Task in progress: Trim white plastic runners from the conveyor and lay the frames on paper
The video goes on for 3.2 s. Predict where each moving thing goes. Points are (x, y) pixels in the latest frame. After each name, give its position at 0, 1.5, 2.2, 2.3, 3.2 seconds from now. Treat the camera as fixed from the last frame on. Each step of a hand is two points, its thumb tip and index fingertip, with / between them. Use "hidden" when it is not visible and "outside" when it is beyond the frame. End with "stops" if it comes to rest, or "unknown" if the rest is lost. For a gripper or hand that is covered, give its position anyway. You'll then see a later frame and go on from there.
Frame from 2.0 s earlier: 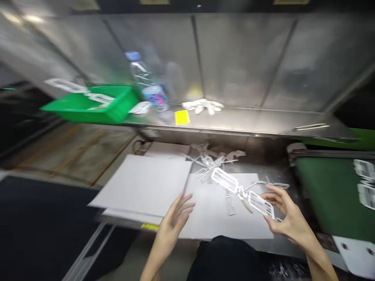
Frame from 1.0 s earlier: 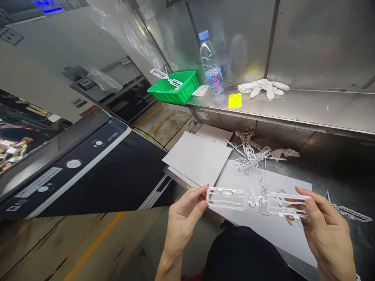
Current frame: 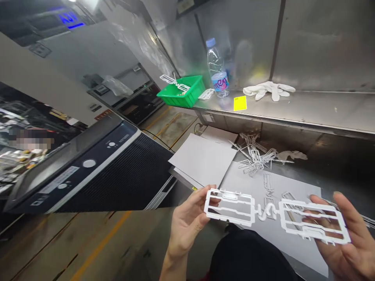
white plastic runner with twin frames: (267, 212) (263, 204) (270, 213) (271, 222) (260, 221)
left hand: (206, 212)/(207, 188) (211, 195)/(213, 190) (210, 209)/(212, 218) (208, 207)/(210, 225) (203, 198)/(198, 223)
right hand: (327, 241)/(318, 198) (314, 210)/(308, 190) unknown

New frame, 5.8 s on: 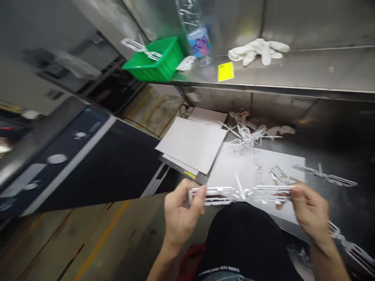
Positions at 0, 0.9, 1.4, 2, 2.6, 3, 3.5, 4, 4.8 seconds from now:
white plastic runner with twin frames: (243, 194) (227, 184) (227, 184) (227, 178) (236, 185) (239, 186) (238, 185) (235, 185) hidden
white plastic runner with twin frames: (280, 176) (286, 178) (281, 159) (273, 155) stops
small cutters with cream handles: hidden (282, 187) (282, 187) (275, 189) (240, 197) (242, 198) (242, 193) (242, 187) hidden
left hand: (203, 188)/(198, 202) (214, 196)/(211, 185) (213, 196)/(209, 185) (209, 197)/(205, 184) (217, 201)/(213, 189) (219, 202)/(216, 189) (225, 198)/(223, 187) (215, 182)/(212, 176) unknown
right hand: (285, 190)/(277, 198) (291, 185)/(293, 178) (291, 171)/(291, 164) (281, 200)/(277, 190) (238, 198)/(240, 208) (239, 198)/(243, 209) (239, 191)/(242, 203) (238, 191)/(242, 188) unknown

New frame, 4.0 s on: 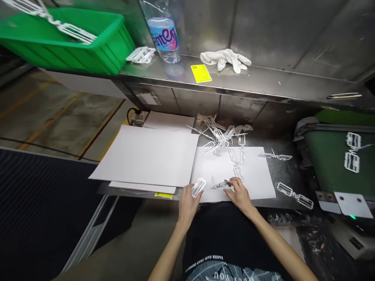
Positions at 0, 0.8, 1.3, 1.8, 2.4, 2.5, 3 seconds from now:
white plastic runner with twin frames: (353, 152) (353, 152) (347, 154) (326, 170) (279, 237) (260, 236) (242, 211)
small cutters with cream handles: (230, 184) hidden hidden outside outside outside (347, 217)

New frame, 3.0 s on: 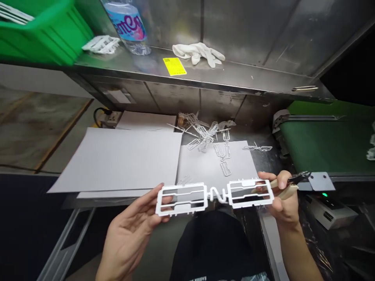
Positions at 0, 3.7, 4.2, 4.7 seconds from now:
white plastic runner with twin frames: (217, 195) (224, 220) (245, 211) (227, 190)
small cutters with cream handles: (291, 183) (276, 180) hidden hidden
right hand: (277, 205)/(281, 189) (266, 180)/(264, 183) (275, 181)/(277, 179) unknown

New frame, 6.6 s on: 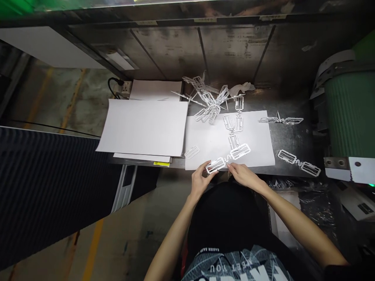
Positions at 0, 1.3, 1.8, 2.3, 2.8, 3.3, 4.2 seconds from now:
white plastic runner with twin frames: (229, 158) (232, 145) (299, 160) hidden hidden hidden hidden
white plastic runner with twin frames: (231, 132) (231, 132) (224, 145) (228, 156) (241, 190) (238, 185) (232, 198)
small cutters with cream handles: (230, 166) hidden (302, 189) hidden (363, 198) (335, 174) (323, 181)
left hand: (216, 171)/(210, 162) (231, 133)/(225, 131) (232, 139)/(225, 136) unknown
right hand: (227, 165)/(231, 174) (233, 150)/(235, 143) (294, 178)/(301, 184) unknown

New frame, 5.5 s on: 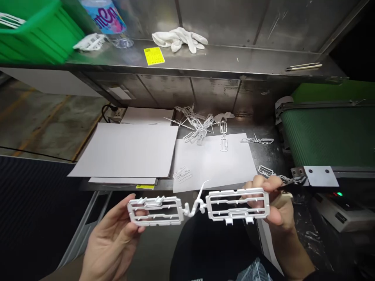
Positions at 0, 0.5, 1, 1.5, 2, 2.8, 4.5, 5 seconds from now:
white plastic runner with twin frames: (195, 208) (195, 207) (197, 206) (211, 181) (200, 175) (207, 178) outside hidden
small cutters with cream handles: (287, 187) (279, 182) (270, 176) (253, 162) (217, 188) (206, 190) hidden hidden
left hand: (144, 216)/(130, 196) (139, 221)/(142, 197) (128, 220)/(145, 226) (182, 209)/(174, 184) (162, 188)/(169, 200) (174, 189)/(179, 202) (245, 157)/(237, 150) unknown
right hand: (272, 222)/(265, 191) (270, 220)/(257, 185) (256, 185)/(250, 187) (239, 161)/(242, 168) (217, 192)/(215, 199) (204, 191)/(210, 205) outside outside

